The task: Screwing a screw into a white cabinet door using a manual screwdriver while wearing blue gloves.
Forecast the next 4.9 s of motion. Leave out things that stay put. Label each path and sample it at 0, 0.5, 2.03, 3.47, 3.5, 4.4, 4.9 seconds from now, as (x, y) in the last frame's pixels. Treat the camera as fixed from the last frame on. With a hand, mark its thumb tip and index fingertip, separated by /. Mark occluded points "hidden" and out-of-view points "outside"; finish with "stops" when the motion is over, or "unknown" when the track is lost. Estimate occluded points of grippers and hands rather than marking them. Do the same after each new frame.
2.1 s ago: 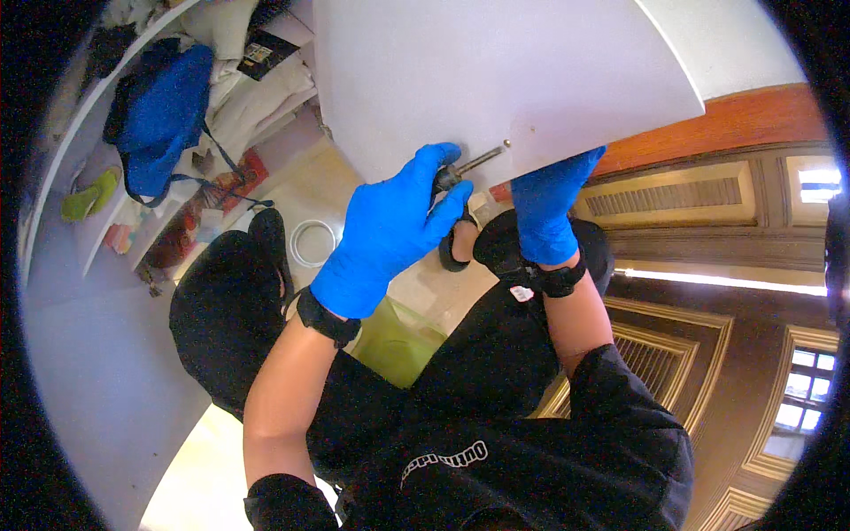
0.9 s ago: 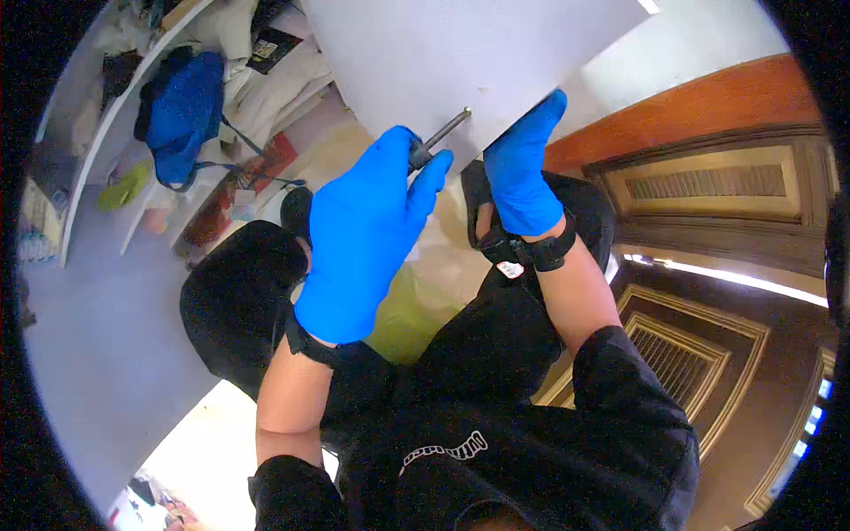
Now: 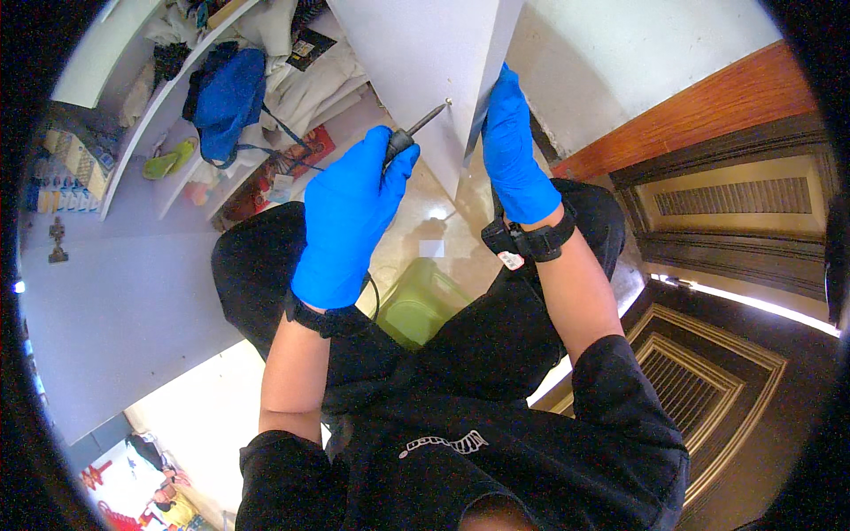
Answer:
black-handled screwdriver: (400, 141) (398, 139) (405, 141) (416, 134) (415, 134) (417, 129) (408, 138)
white cabinet door: (428, 60) (423, 60) (433, 56) (449, 51) (449, 51) (455, 50) (445, 50)
small silver screw: (448, 102) (446, 101) (453, 103) (466, 102) (466, 101) (469, 102) (457, 108)
left hand: (409, 155)/(390, 143) (408, 152)/(391, 144) (416, 154)/(398, 131) (436, 144)/(402, 141) (436, 144)/(402, 140) (434, 134)/(412, 149) (416, 147)/(408, 159)
right hand: (496, 75)/(459, 50) (490, 77)/(454, 51) (492, 84)/(469, 56) (525, 88)/(487, 52) (525, 88)/(487, 52) (528, 89)/(488, 55) (508, 84)/(476, 55)

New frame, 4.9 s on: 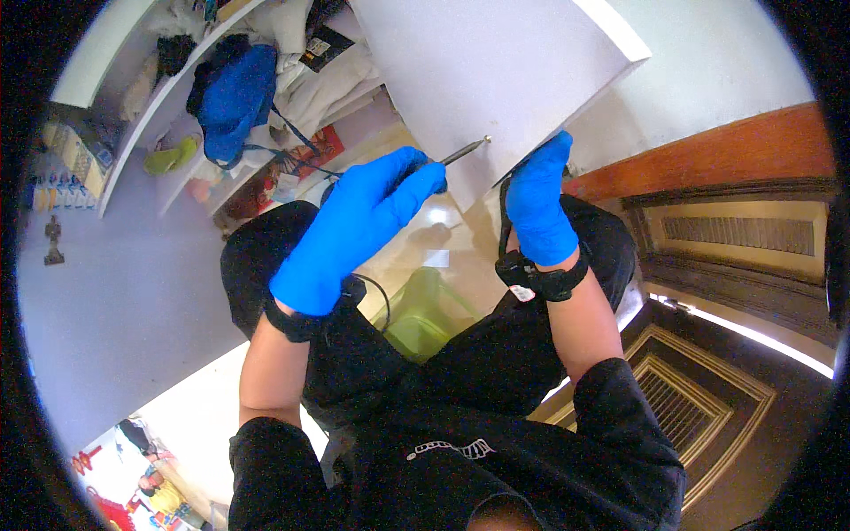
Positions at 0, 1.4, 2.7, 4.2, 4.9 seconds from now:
black-handled screwdriver: (433, 166) (455, 161) (451, 178) (445, 173) (446, 161)
white cabinet door: (481, 73) (516, 76) (507, 76) (503, 75) (486, 65)
left hand: (442, 179)/(431, 186) (452, 183)/(438, 154) (462, 194)/(450, 169) (452, 184)/(446, 164) (459, 178)/(440, 155)
right hand: (547, 122)/(512, 81) (600, 128)/(574, 92) (549, 115)/(529, 86) (555, 114)/(524, 83) (560, 123)/(515, 80)

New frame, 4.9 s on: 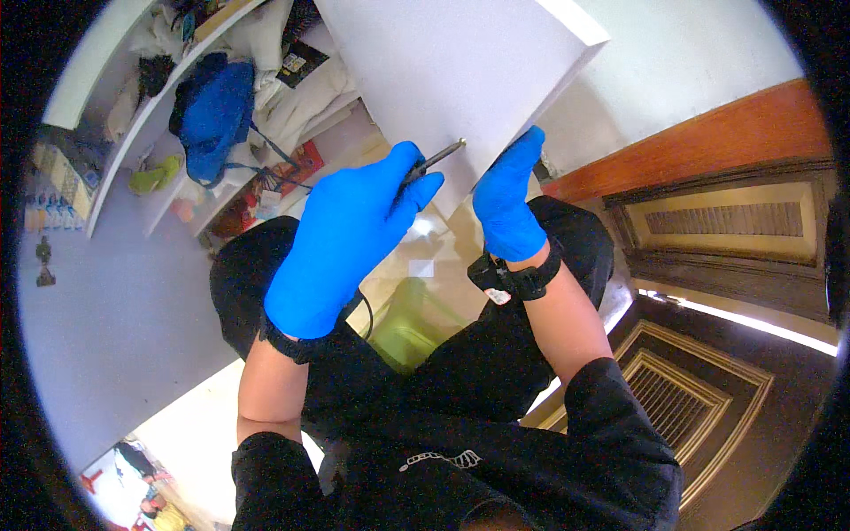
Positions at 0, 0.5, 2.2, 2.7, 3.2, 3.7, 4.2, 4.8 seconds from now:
black-handled screwdriver: (416, 171) (408, 178) (419, 172) (421, 167) (419, 166) (408, 182) (404, 189) (404, 182)
white cabinet door: (452, 73) (435, 67) hidden (456, 53) (446, 53) (439, 70) stops
left hand: (429, 187)/(410, 165) (423, 190)/(413, 163) (421, 186)/(412, 170) (426, 180)/(417, 176) (417, 164)/(420, 196) (415, 193)/(418, 190) (413, 207)/(402, 179) (413, 198)/(401, 171)
right hand: (528, 125)/(482, 85) (516, 124)/(451, 85) unknown

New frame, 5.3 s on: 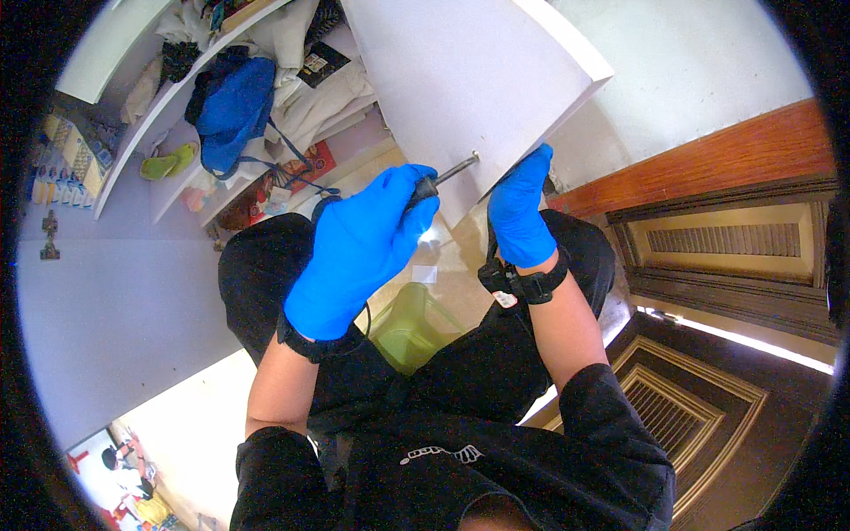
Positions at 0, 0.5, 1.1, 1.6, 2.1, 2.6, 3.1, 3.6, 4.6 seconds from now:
white cabinet door: (465, 80) (462, 77) (477, 77) (470, 74) (445, 63) (455, 66) stops
left hand: (429, 201)/(425, 177) (429, 202)/(424, 178) (453, 202)/(430, 188) (451, 189)/(429, 191) (441, 206)/(427, 198) (438, 199)/(428, 179) stops
right hand: (535, 142)/(498, 96) (535, 143)/(497, 95) (547, 133)/(512, 105) (543, 140)/(506, 103) (527, 137)/(496, 101) (525, 127)/(500, 99) (529, 128)/(500, 97) (539, 141)/(500, 99) (535, 136)/(497, 98)

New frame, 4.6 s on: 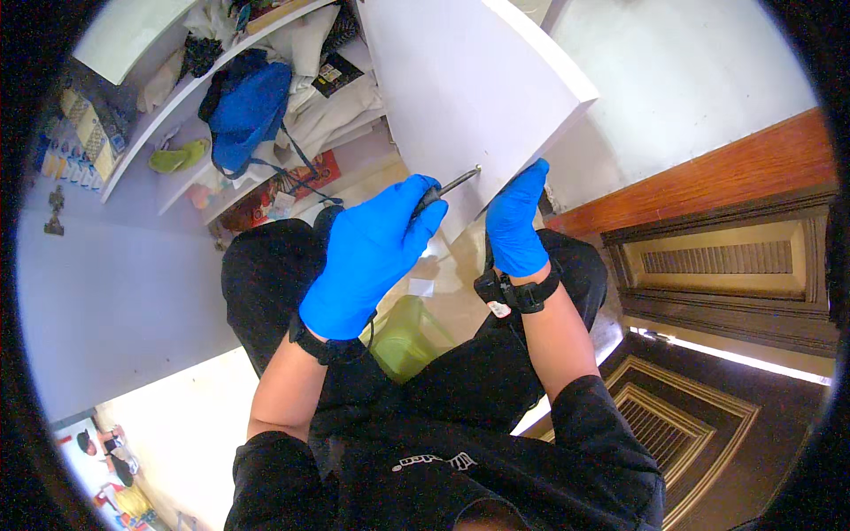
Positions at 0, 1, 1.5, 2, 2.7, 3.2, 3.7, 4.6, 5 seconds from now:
left hand: (441, 209)/(430, 188) (453, 198)/(422, 196) (456, 198)/(427, 199) (446, 213)/(439, 188) (426, 215)/(412, 192) (446, 211)/(415, 207) (452, 212)/(415, 213) (452, 210)/(420, 217) (449, 195)/(422, 225)
right hand: (535, 154)/(502, 117) (540, 162)/(500, 125) (535, 162)/(502, 130) (540, 156)/(502, 122) (536, 160)/(501, 119) (538, 163)/(504, 130) (541, 166)/(499, 132) (541, 166)/(499, 137) (543, 161)/(501, 130)

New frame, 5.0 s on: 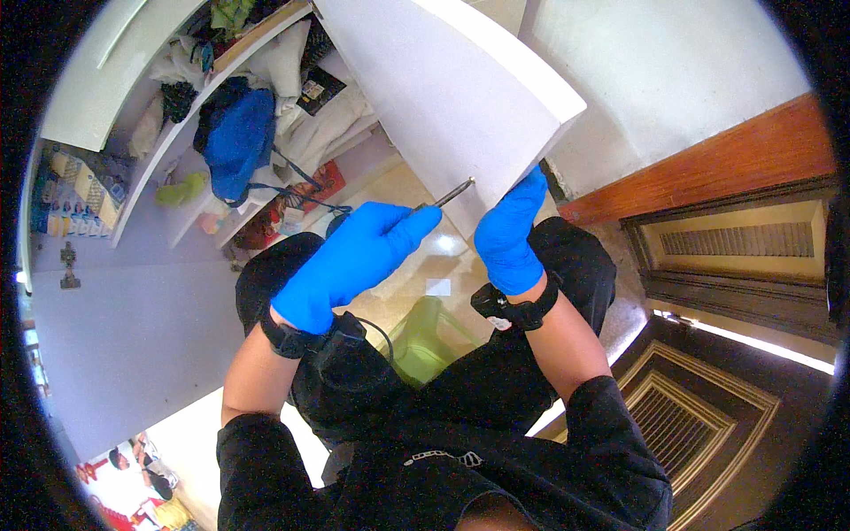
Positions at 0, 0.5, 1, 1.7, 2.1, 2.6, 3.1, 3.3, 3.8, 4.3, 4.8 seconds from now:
black-handled screwdriver: (425, 210) (416, 213) (426, 206) (439, 221) (441, 224) (442, 218) (448, 217) (446, 218) (448, 218) (442, 205) (392, 202)
white cabinet door: (445, 96) (436, 96) (473, 96) (515, 121) (518, 125) (522, 123) (530, 123) (533, 124) (537, 126) (538, 119) (478, 105)
small silver screw: (471, 181) (468, 184) (486, 177) (512, 180) (512, 180) (512, 179) (514, 178) (513, 181) (514, 181) (512, 177) (489, 197)
left hand: (433, 217)/(412, 248) (428, 229)/(392, 228) (436, 223)/(403, 215) (435, 235)/(410, 229) (432, 246)/(414, 236) (439, 238)/(414, 231) (459, 235)/(424, 235) (455, 235)/(429, 236) (456, 231)/(434, 239) (448, 212)/(440, 244) (381, 215)/(390, 217)
right hand: (530, 170)/(485, 136) (514, 161)/(477, 132) (458, 203)/(476, 152) (472, 199)/(486, 177) (469, 199)/(487, 178) (471, 198)/(485, 180) (471, 191)/(495, 171) (471, 192)/(497, 169) (474, 192)/(499, 170) (475, 189)/(499, 166) (492, 213)/(488, 172)

